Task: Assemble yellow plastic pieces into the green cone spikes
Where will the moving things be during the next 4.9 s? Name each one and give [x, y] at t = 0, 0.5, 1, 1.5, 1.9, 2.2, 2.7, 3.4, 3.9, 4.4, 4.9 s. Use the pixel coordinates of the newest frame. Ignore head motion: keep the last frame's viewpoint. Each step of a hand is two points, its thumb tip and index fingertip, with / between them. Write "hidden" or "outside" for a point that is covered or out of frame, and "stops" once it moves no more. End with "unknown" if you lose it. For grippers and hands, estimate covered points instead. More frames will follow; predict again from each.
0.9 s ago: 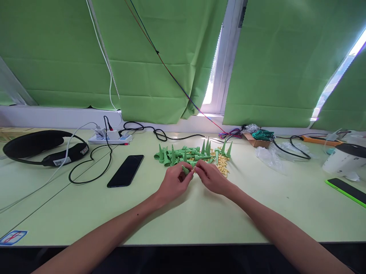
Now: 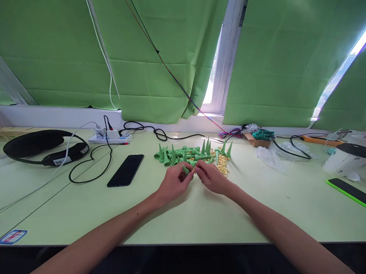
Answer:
green cone spike: [186, 170] [187, 171] [186, 171] [187, 171] [186, 171] [187, 172] [188, 172] [188, 173] [190, 177] stops

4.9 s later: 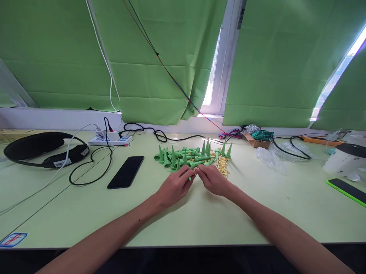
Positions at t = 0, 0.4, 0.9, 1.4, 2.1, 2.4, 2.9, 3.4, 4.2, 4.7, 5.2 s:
green cone spike: [190, 178] [190, 178] [189, 177] [189, 176] [190, 178] [191, 179] [190, 176] [190, 175] [190, 172] [187, 169] [187, 170]
left hand: [192, 177]/[196, 176] [191, 177]/[196, 176] [191, 176]/[195, 175] [192, 175]/[195, 176] [192, 177]/[196, 177] [190, 177]/[196, 177] [193, 176]/[195, 178] [196, 178]/[196, 176] [194, 175]/[190, 176] [192, 172]/[190, 163] [200, 185]/[198, 190]
right hand: [196, 170]/[205, 178] [196, 169]/[204, 178] [196, 169]/[202, 179] [195, 169]/[202, 178] [196, 169]/[203, 178] [195, 167]/[204, 180] [195, 168]/[205, 180] [197, 164]/[206, 175] [197, 164]/[204, 175] [197, 164]/[206, 174] [202, 160]/[205, 166]

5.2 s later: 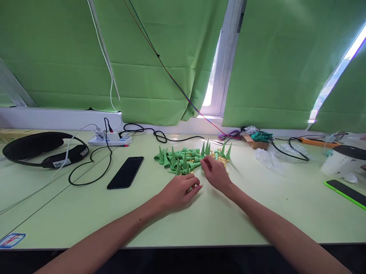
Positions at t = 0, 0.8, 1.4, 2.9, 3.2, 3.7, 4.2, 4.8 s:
green cone spike: hidden hidden hidden [200, 162] [197, 165] [195, 168] [195, 165] [196, 172]
left hand: [200, 186]/[197, 191] [199, 188]/[198, 194] [199, 188]/[198, 193] [197, 175]/[194, 183] [192, 168]/[193, 178] [194, 168]/[188, 174] [195, 172]/[190, 172] [198, 180]/[194, 175]
right hand: [202, 161]/[204, 167] [205, 167]/[202, 165] [206, 169]/[204, 165] [204, 163]/[203, 162] [201, 167]/[200, 166] [196, 176]/[194, 174] [198, 172]/[199, 167] [197, 168]/[203, 173]

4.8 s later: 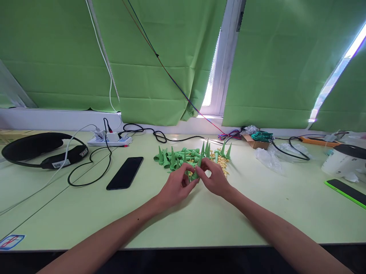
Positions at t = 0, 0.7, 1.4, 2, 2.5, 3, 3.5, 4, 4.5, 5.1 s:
green cone spike: [196, 172] [196, 176] [194, 178] [193, 176] [195, 180] stops
left hand: [198, 180]/[194, 175] [197, 181]/[197, 175] [199, 186]/[194, 186] [199, 182]/[195, 182] [200, 187]/[195, 190] stops
right hand: [197, 168]/[203, 173] [207, 156]/[207, 161] [211, 168]/[208, 169] [212, 166]/[208, 167] [213, 167]/[209, 167] [213, 165]/[208, 165] [216, 164]/[209, 161] stops

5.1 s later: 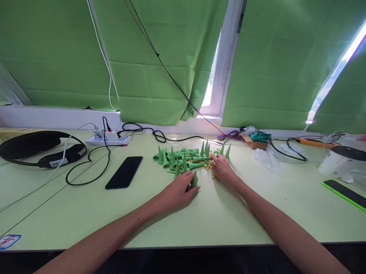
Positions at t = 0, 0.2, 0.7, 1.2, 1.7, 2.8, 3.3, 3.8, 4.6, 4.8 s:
green cone spike: [194, 180] [195, 180] [195, 180] [195, 179] [195, 180] [199, 192] [203, 191] [198, 185] [194, 179] [192, 177]
small yellow plastic piece: hidden hidden hidden hidden hidden [207, 162] [207, 162] [206, 162] [201, 164] [198, 166]
left hand: [199, 186]/[195, 189] [199, 187]/[195, 190] [200, 187]/[194, 189] [199, 187]/[195, 190] [200, 187]/[196, 190] [204, 187]/[201, 182] [204, 181]/[202, 185] [199, 177]/[198, 179] [196, 176]/[194, 160] [196, 174]/[192, 159]
right hand: [215, 164]/[210, 162] [215, 165]/[210, 163] [214, 164]/[211, 163] [215, 164]/[213, 165] [213, 164]/[213, 165] [209, 161]/[211, 164] [208, 161]/[210, 165] [208, 161]/[210, 165] [203, 164]/[205, 168] [201, 164]/[202, 171]

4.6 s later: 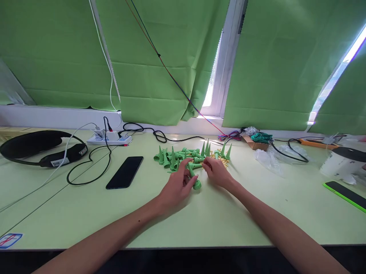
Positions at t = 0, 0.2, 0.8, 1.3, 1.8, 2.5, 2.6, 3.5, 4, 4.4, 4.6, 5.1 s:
green cone spike: [194, 180] [193, 177] [189, 174] stops
small yellow plastic piece: [201, 164] [199, 167] [194, 170] [194, 171] [193, 172] [192, 173] [192, 174] stops
left hand: [197, 176]/[194, 160] [196, 174]/[192, 159] [193, 169]/[187, 160] [192, 169]/[186, 160] [191, 169]/[185, 160] [192, 169]/[186, 160] [192, 170]/[187, 161] [192, 170]/[188, 162] stops
right hand: [204, 164]/[205, 168] [202, 164]/[203, 171] [198, 169]/[199, 176] [198, 171]/[201, 179] [198, 172]/[200, 179] [197, 174]/[200, 180] [196, 173]/[200, 180] [196, 173]/[199, 181] [196, 174]/[199, 181] [196, 174]/[201, 183] stops

